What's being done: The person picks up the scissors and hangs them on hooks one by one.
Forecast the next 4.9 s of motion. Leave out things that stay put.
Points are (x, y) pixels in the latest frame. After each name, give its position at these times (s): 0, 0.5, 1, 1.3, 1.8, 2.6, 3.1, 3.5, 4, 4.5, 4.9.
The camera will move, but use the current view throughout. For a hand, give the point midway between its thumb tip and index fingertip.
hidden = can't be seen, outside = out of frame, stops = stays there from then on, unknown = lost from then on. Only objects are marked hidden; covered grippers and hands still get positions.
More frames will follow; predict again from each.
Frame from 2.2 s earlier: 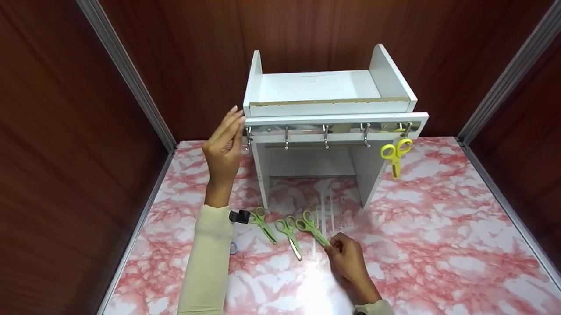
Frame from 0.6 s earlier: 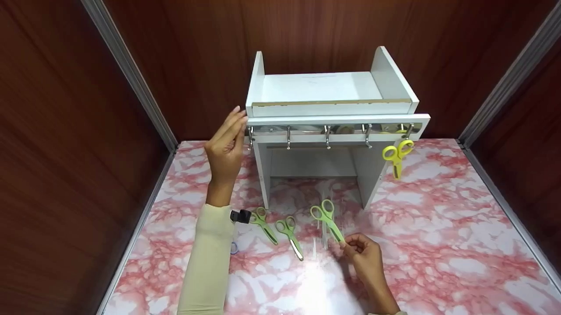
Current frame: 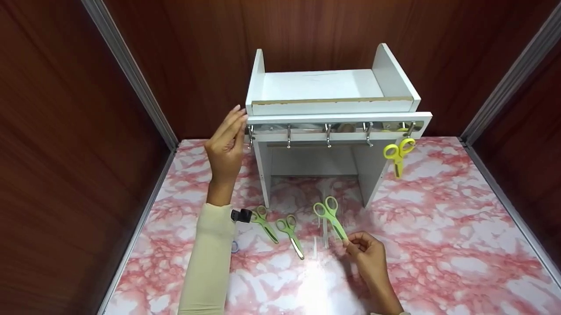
green scissors: (332, 218) (334, 218) (334, 219) (333, 222) (334, 220) (341, 210) (348, 205) (352, 199) (359, 190) (369, 177) (372, 168)
right hand: (350, 239) (351, 239) (351, 239) (350, 242) (353, 240) (360, 231) (366, 227) (371, 222) (378, 214) (386, 202) (390, 192)

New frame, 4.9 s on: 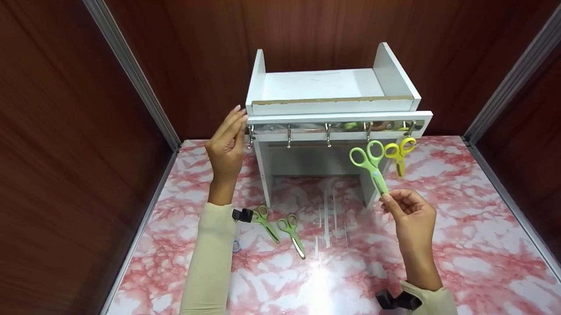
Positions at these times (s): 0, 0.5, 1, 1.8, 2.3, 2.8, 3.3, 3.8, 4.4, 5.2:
green scissors: (373, 167) (369, 166) (367, 164) (360, 157) stops
right hand: (390, 191) (387, 190) (380, 188) (369, 192) (344, 214) (320, 232) (317, 238) (312, 239) (311, 243) (312, 244)

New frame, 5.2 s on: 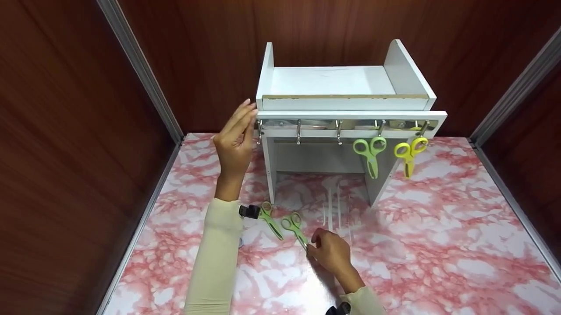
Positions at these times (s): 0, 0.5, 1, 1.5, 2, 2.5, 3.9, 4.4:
green scissors: (296, 231) (295, 230) (296, 231) (296, 233) (296, 233) (298, 235) (318, 219) (327, 212)
right hand: (316, 242) (314, 243) (316, 245) (316, 246) (316, 246) (318, 247) (337, 235) (344, 230)

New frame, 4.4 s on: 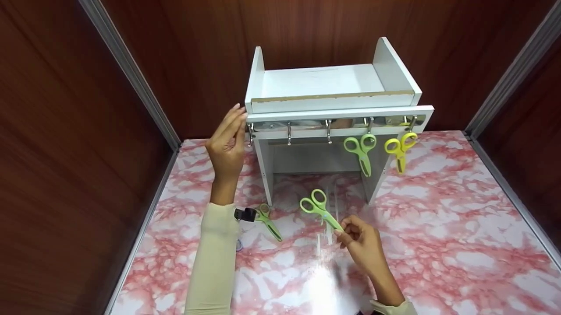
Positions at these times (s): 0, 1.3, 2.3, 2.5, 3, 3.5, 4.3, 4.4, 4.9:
green scissors: (323, 211) (333, 183) (333, 164) (332, 161) (331, 160) (331, 160) (330, 158) (330, 157) (324, 154)
right hand: (341, 228) (353, 203) (353, 185) (351, 182) (350, 180) (350, 179) (346, 179) (346, 179) (360, 175)

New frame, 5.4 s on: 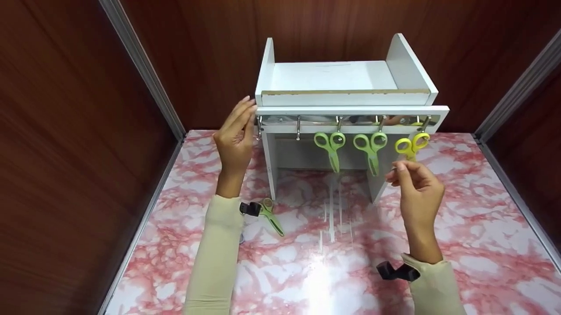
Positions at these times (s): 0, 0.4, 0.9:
right hand: (402, 160) (406, 152) (425, 124)

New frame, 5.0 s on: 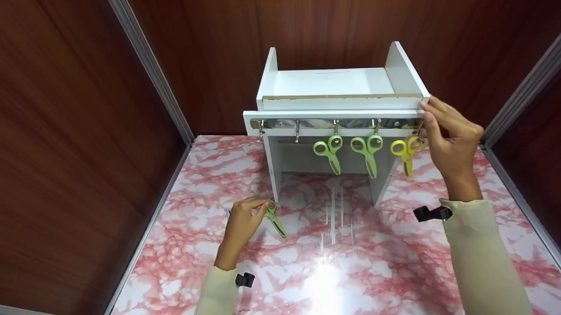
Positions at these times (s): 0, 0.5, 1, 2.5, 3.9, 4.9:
left hand: (275, 200) (271, 215) (275, 216) (281, 223) (272, 226) (260, 226)

